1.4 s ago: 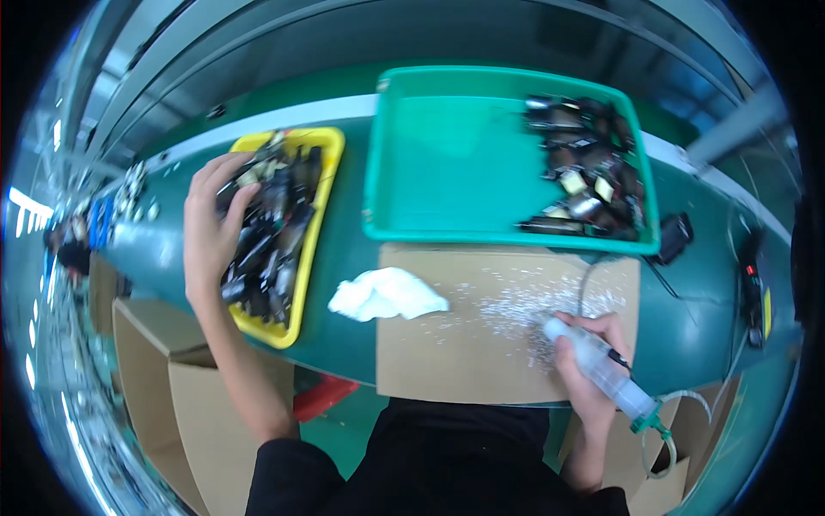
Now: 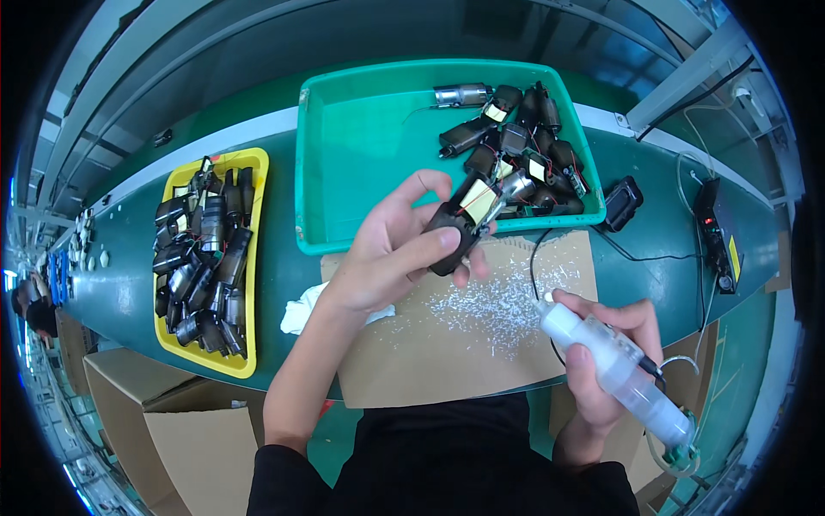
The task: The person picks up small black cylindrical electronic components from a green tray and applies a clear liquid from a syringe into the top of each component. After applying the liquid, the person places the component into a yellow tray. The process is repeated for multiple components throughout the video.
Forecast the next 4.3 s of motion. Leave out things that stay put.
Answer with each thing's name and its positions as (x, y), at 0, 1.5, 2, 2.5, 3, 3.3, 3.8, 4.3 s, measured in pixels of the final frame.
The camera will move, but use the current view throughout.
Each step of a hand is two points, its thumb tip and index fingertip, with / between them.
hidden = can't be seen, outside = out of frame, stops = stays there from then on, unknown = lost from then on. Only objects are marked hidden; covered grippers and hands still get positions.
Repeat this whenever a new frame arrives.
translucent dispensing syringe: (616, 372) (577, 396) (576, 395) (577, 399) (579, 402) (578, 402) (576, 396) (570, 345)
black cylindrical component: (462, 224) (464, 296) (462, 298) (457, 301) (458, 303) (455, 304) (450, 306) (203, 244)
left hand: (457, 228)/(465, 177) (456, 342)/(494, 271) (455, 350)/(497, 276) (450, 357)/(496, 285) (448, 360)/(498, 287) (447, 360)/(498, 287) (447, 352)/(497, 281) (227, 259)/(207, 210)
right hand: (569, 347)/(600, 319) (509, 398)/(573, 337) (508, 397)/(572, 336) (507, 402)/(572, 340) (513, 405)/(573, 345) (516, 406)/(574, 344) (524, 414)/(583, 338) (531, 327)/(548, 308)

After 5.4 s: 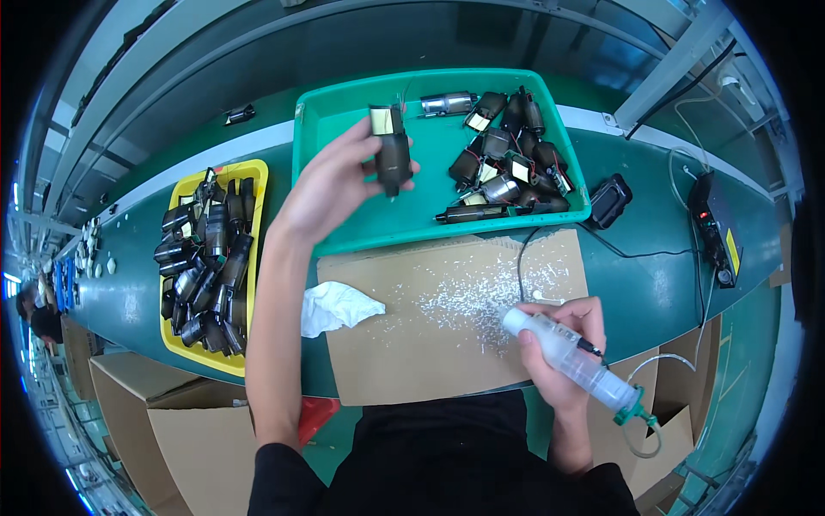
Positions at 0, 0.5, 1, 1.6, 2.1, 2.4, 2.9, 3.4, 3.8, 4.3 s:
translucent dispensing syringe: (572, 361) (577, 383) (558, 395) (554, 393) (552, 394) (550, 394) (552, 399) (551, 398) (559, 397) (561, 328)
black cylindrical component: (391, 150) (447, 278) (436, 300) (435, 300) (433, 301) (433, 301) (432, 303) (431, 305) (435, 295) (197, 334)
left hand: (382, 131)/(405, 115) (425, 290)/(478, 252) (419, 334)/(473, 287) (418, 343)/(481, 282) (422, 349)/(470, 286) (417, 345)/(481, 284) (416, 358)/(472, 292) (415, 358)/(471, 296) (427, 337)/(475, 275) (226, 342)/(202, 303)
right hand: (520, 334)/(555, 315) (502, 391)/(591, 328) (485, 404)/(570, 338) (476, 405)/(555, 331) (475, 404)/(556, 332) (475, 401)/(557, 334) (479, 406)/(557, 338) (478, 414)/(559, 345) (527, 413)/(595, 347) (516, 308)/(540, 295)

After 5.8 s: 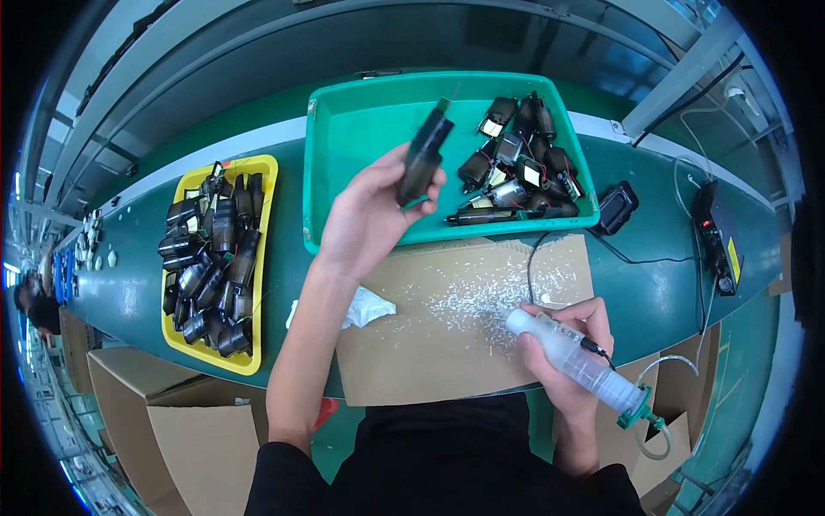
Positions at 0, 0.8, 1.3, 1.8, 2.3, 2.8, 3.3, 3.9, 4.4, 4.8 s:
translucent dispensing syringe: (579, 364) (601, 373) (577, 378) (576, 383) (575, 386) (577, 390) (573, 391) (596, 397) (563, 334) (556, 349)
black cylindrical component: (423, 157) (451, 255) (464, 287) (469, 293) (468, 296) (468, 299) (467, 302) (447, 234) (183, 302) hidden
left hand: (399, 159)/(435, 142) (434, 230)/(504, 214) (445, 294)/(500, 264) (456, 307)/(498, 279) (448, 310)/(508, 275) (442, 311)/(508, 282) (436, 316)/(507, 285) (437, 264)/(480, 214) (195, 316)/(174, 285) (244, 198)/(230, 145)
right hand: (523, 338)/(559, 317) (531, 366)/(609, 310) (503, 379)/(587, 317) (505, 384)/(583, 324) (504, 387)/(584, 328) (510, 389)/(585, 331) (509, 391)/(586, 327) (555, 386)/(609, 338) (518, 315)/(544, 299) (508, 327)/(537, 307)

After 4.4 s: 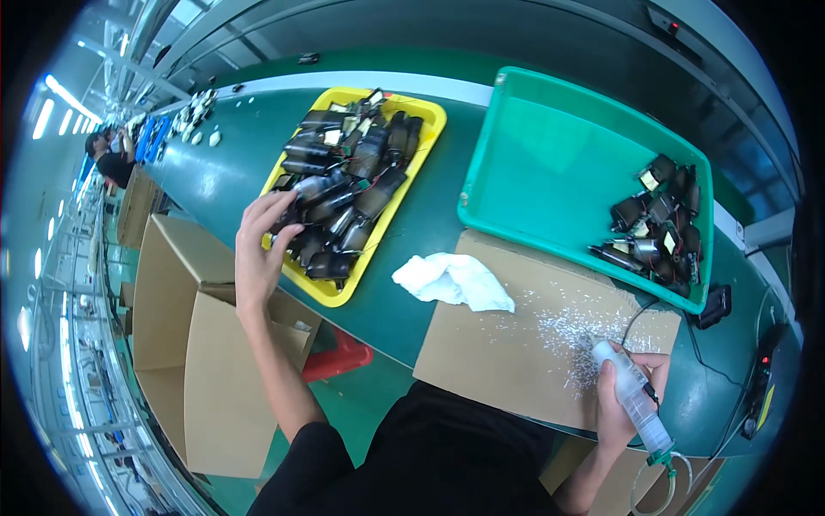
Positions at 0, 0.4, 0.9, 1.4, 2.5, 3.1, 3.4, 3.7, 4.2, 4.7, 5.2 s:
translucent dispensing syringe: (633, 397) (619, 407) (606, 406) (611, 403) (669, 421) (653, 424) (651, 427) (650, 428) (648, 432) stops
black cylindrical component: hidden hidden (682, 145) (654, 43) (596, 307) (595, 312) (594, 316) (592, 316) (591, 319) stops
left hand: (297, 228)/(289, 189) (433, 137)/(437, 78) (675, 148)/(682, 141) (672, 71)/(656, 51) (594, 304)/(616, 295) (591, 333)/(612, 302) (592, 338)/(614, 303) (590, 338)/(612, 305) (587, 341)/(612, 306) (581, 346)/(612, 311) (575, 348)/(610, 313)
right hand: (607, 362)/(634, 358) (593, 369)/(622, 362) (581, 369)/(614, 366) (586, 368)/(618, 363) (640, 400)/(689, 380) (595, 404)/(670, 380) (591, 408)/(670, 385) (589, 409)/(670, 388) (591, 410)/(669, 392) (591, 416)/(673, 395) (587, 423)/(671, 391)

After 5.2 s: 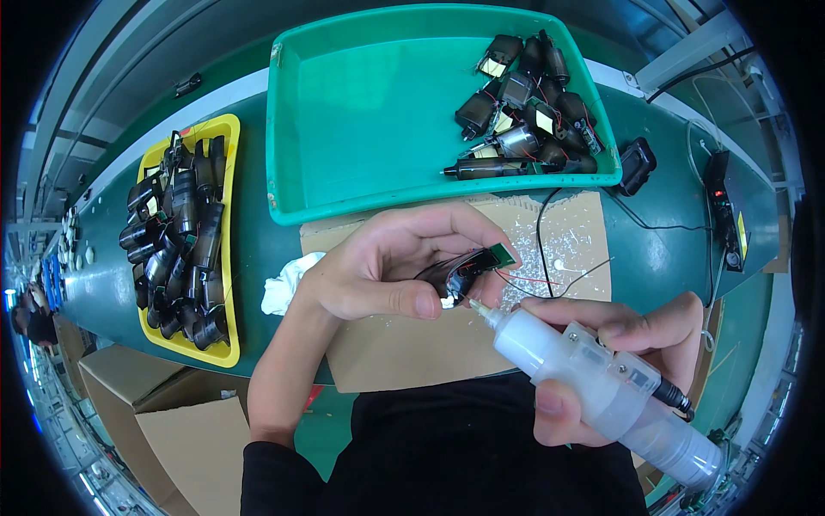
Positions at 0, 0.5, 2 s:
translucent dispensing syringe: (606, 395) (636, 376) (569, 328)
black cylindrical component: (456, 277) (429, 218) hidden
black cylindrical component: (474, 112) (474, 112) (493, 106)
left hand: (441, 328)/(491, 245) (440, 263)/(470, 183) (478, 127)/(466, 103)
right hand: (513, 404)/(618, 325) (595, 358)/(650, 306) (515, 296)/(549, 279)

